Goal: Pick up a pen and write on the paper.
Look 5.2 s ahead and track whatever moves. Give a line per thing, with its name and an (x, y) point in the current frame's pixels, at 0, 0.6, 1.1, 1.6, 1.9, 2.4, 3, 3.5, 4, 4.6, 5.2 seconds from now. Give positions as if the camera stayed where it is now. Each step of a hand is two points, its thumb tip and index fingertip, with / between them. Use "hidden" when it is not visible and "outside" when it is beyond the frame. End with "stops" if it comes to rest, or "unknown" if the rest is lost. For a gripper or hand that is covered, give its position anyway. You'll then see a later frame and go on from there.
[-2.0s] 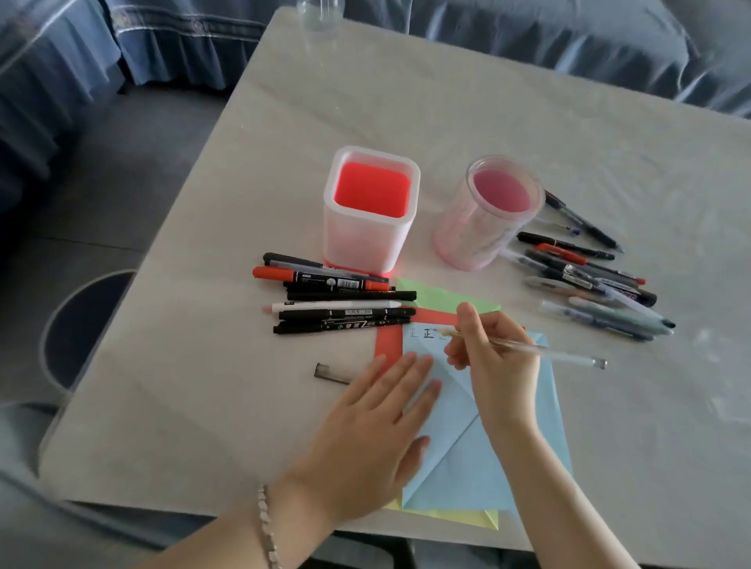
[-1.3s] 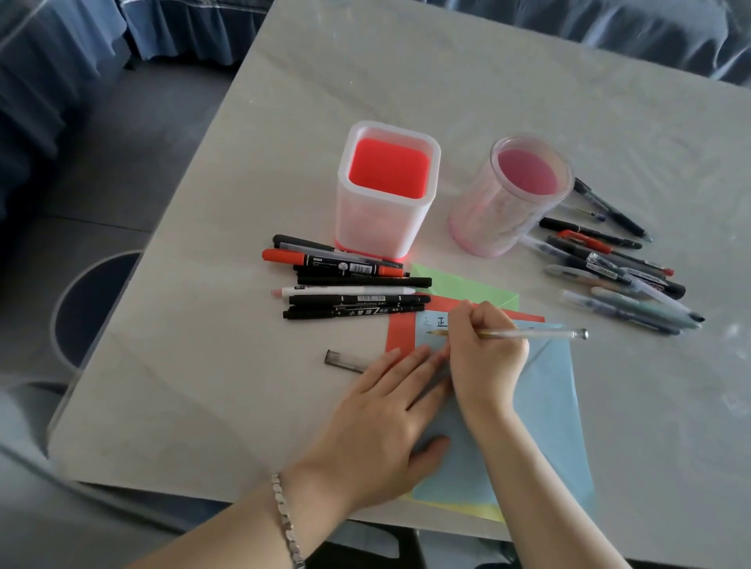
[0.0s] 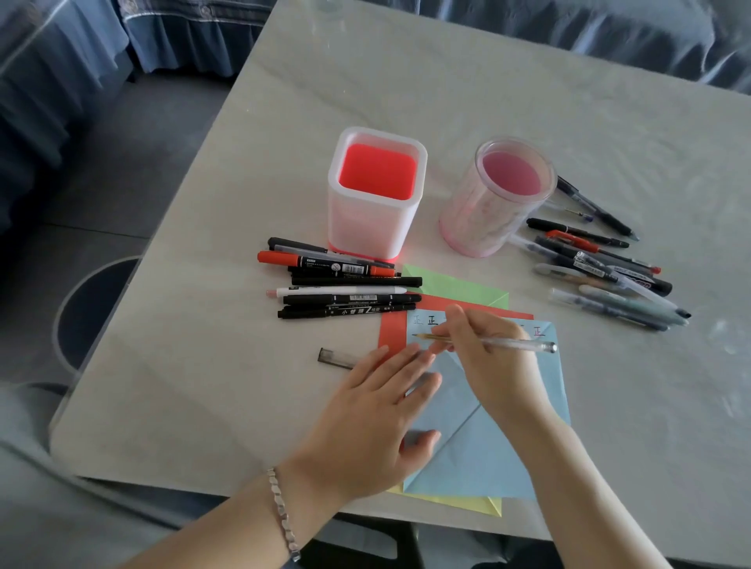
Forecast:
clear gel pen with gold tip: (488, 341) (534, 350) (558, 366) (502, 342) (431, 289) (352, 286) (162, 276) hidden hidden hidden hidden
smoky clear pen cap: (336, 359) (336, 359) (336, 359) (337, 335) (300, 292) (253, 306) hidden hidden hidden hidden hidden
dark blue rollerball pen: (613, 311) (613, 311) (613, 311) (613, 311) (613, 311) (613, 311) (613, 311) (613, 311) (606, 318) (598, 326) (568, 343)
frosted translucent pen cap: (566, 297) (566, 297) (566, 297) (566, 297) (566, 297) (566, 297) (566, 297) (566, 297) hidden hidden (455, 355)
left hand: (436, 431)/(432, 382) (436, 431)/(432, 382) (421, 404)/(432, 373) (335, 336)/(340, 344) (298, 304)/(298, 298) (280, 299)/(288, 299) (137, 292)/(120, 285) (113, 248)/(116, 226) (457, 355)/(449, 294) (479, 371)/(468, 309) (486, 358)/(500, 373)
right hand: (448, 303)/(433, 336) (492, 312)/(474, 341) (510, 325)/(510, 348) (538, 312)/(454, 318) (444, 241)/(422, 286) (350, 236)/(338, 287) (214, 262)/(204, 278) (376, 308)/(364, 308) (561, 313)/(549, 299) (572, 322)/(559, 310) (493, 320)/(503, 348)

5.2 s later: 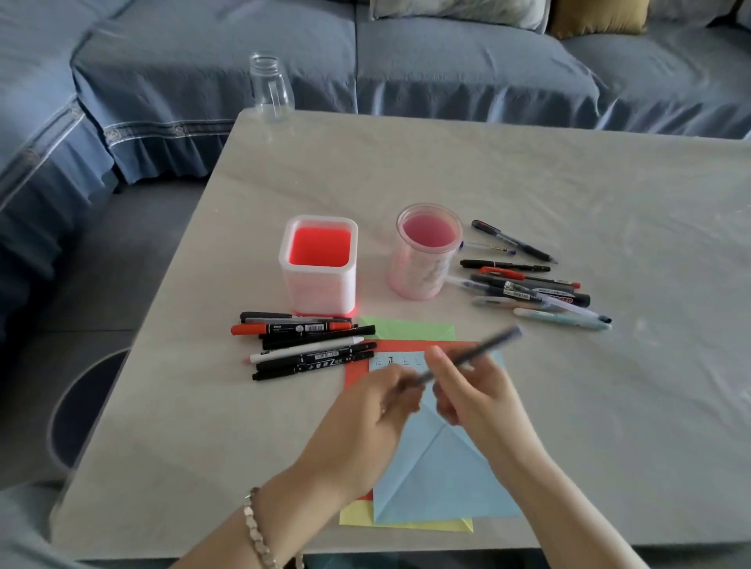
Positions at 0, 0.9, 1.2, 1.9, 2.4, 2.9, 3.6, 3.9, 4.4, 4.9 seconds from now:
dark blue rollerball pen: (460, 358) (496, 373) (468, 364) (413, 358) (405, 358) (409, 359) (408, 359) (407, 360) (427, 358) (471, 377)
frosted translucent pen cap: (401, 386) (315, 386) (291, 386) (291, 386) (291, 386) (291, 386) (291, 386) (291, 386) (291, 386) (320, 395)
left hand: (421, 383)/(433, 393) (300, 395)/(305, 381) (370, 432)/(384, 405) (385, 448)/(392, 421) (384, 449)/(391, 422) (385, 448)/(390, 421) (385, 447)/(391, 420) (384, 447)/(390, 420) (383, 447)/(391, 420) (277, 426)/(299, 389)
right hand: (420, 351)/(434, 372) (458, 345)/(468, 381) (440, 332)/(439, 366) (399, 345)/(405, 372) (395, 347)/(401, 374) (398, 348)/(404, 374) (396, 352)/(404, 376) (394, 354)/(405, 376) (410, 344)/(414, 369) (439, 355)/(451, 385)

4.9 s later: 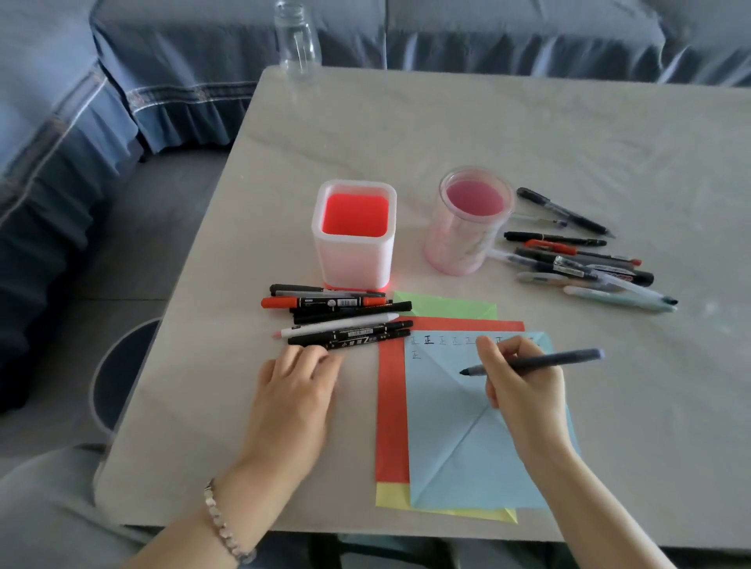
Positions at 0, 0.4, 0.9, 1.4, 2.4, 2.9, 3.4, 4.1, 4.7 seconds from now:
dark blue rollerball pen: (533, 363) (547, 373) (571, 384) (559, 390) (432, 327) (360, 293) (356, 288) stops
frosted translucent pen cap: (356, 374) (389, 385) (446, 390) (460, 395) (392, 339) (349, 311) (314, 288) stops
mint green pen: (621, 299) (621, 299) (621, 299) (621, 299) (616, 297) (555, 336) (537, 349) (499, 374) (553, 373)
left hand: (309, 401)/(331, 364) (412, 382)/(403, 373) (471, 391)/(460, 372) (489, 408)/(495, 394) (406, 337)/(418, 334) (327, 313)/(332, 297) (476, 380)/(464, 391) (479, 392)/(469, 417) (364, 382)/(365, 371)
right hand: (484, 335)/(499, 368) (500, 337)/(494, 366) (554, 337)/(515, 385) (542, 349)/(520, 392) (623, 301)/(610, 275) (563, 339)/(550, 325) (465, 379)/(457, 376) (455, 358)/(487, 387) (527, 346)/(536, 366)

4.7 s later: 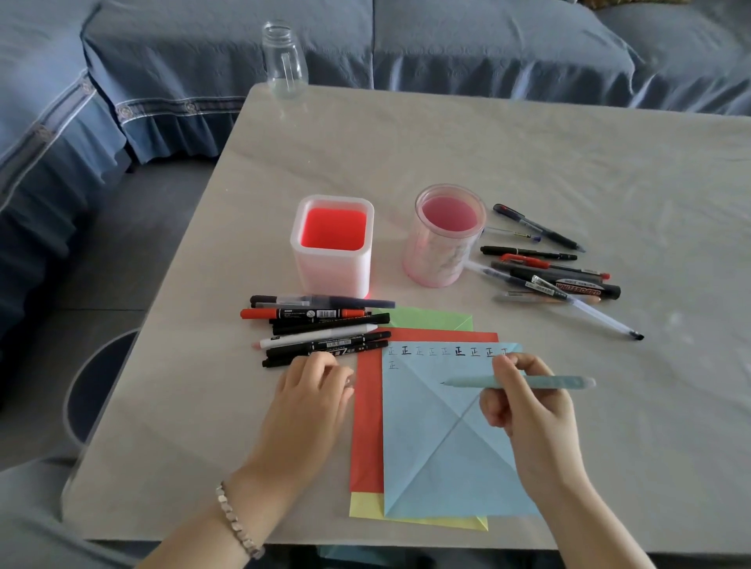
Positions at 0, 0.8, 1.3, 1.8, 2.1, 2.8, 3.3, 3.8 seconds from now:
mint green pen: (521, 382) (478, 343) (468, 360) (469, 361) (465, 359) (474, 357) (461, 368) (497, 370)
left hand: (342, 394)/(343, 382) (420, 449)/(427, 408) (420, 450)/(428, 404) (418, 450)/(425, 409) (419, 449)/(426, 406) (417, 449)/(422, 408) stops
right hand: (495, 356)/(503, 376) (431, 320)/(441, 334) (428, 337)/(441, 365) (421, 342)/(437, 366) (424, 340)/(438, 366) (428, 337)/(439, 357) (412, 357)/(424, 366) (446, 362)/(459, 373)

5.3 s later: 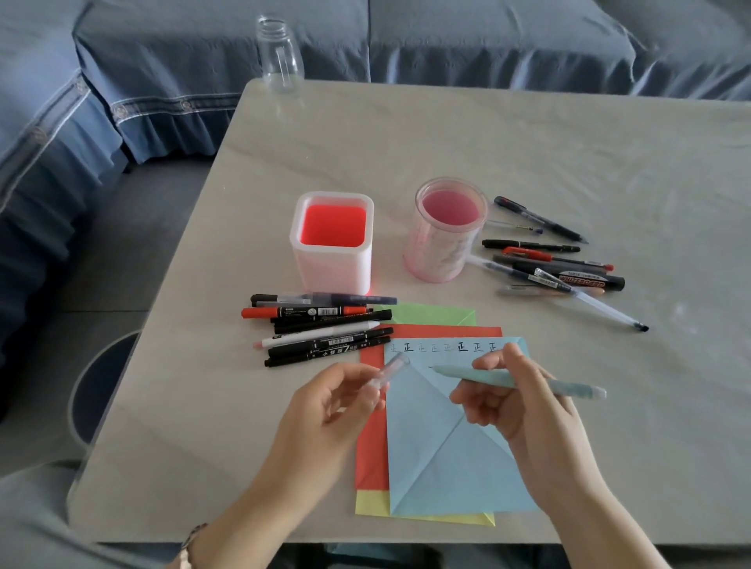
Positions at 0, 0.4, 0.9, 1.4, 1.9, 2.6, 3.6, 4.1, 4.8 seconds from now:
mint green pen: (520, 380) (505, 391) (492, 389) (388, 366) (34, 360) hidden hidden hidden hidden
clear pen cap with white end: (391, 368) (402, 391) (418, 408) (322, 384) hidden hidden hidden hidden hidden
dark blue rollerball pen: (519, 275) (519, 275) (519, 275) (519, 275) (519, 275) (519, 275) (523, 355) (472, 373) (539, 367)
frosted translucent pen cap: (480, 262) (480, 262) (480, 262) (480, 262) (480, 262) (480, 262) (468, 341) hidden hidden
left hand: (389, 383)/(390, 379) (396, 393)/(407, 386) (454, 392)/(436, 420) (369, 379)/(365, 374) (28, 358)/(23, 355) (428, 387)/(428, 347) (450, 396)/(427, 323) (442, 391)/(447, 393) (315, 381)/(334, 354)
right hand: (514, 340)/(474, 371) (487, 358)/(469, 390) (457, 355)/(490, 400) (376, 337)/(385, 374) (332, 348)/(331, 367) (463, 332)/(459, 336) (522, 362)/(521, 369) (424, 358)/(445, 387) (488, 331)/(500, 365)

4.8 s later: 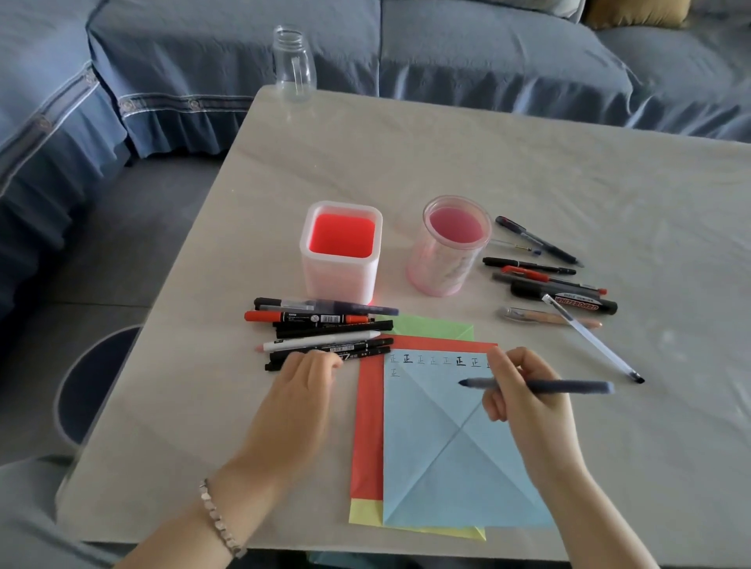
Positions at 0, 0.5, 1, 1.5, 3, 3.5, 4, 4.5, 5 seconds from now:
dark blue rollerball pen: (536, 385) (492, 365) (466, 366) (461, 365) (462, 366) (476, 366) (516, 379) (525, 399) (518, 411)
frosted translucent pen cap: hidden hidden hidden hidden (325, 399) (325, 399) (364, 398) (418, 397) (438, 417)
left hand: (314, 387)/(336, 361) (413, 457)/(425, 411) (413, 455)/(423, 412) (413, 454)/(422, 414) (412, 456)/(421, 413) (409, 446)/(417, 418) (329, 400)/(327, 394) (447, 400)/(433, 393) (464, 414)/(459, 417)
right hand: (488, 347)/(499, 381) (442, 329)/(441, 352) (435, 345)/(441, 374) (430, 344)/(439, 373) (428, 350)/(441, 376) (445, 345)/(447, 372) (467, 349)/(481, 377) (537, 361)/(485, 391) (513, 384)/(504, 413)

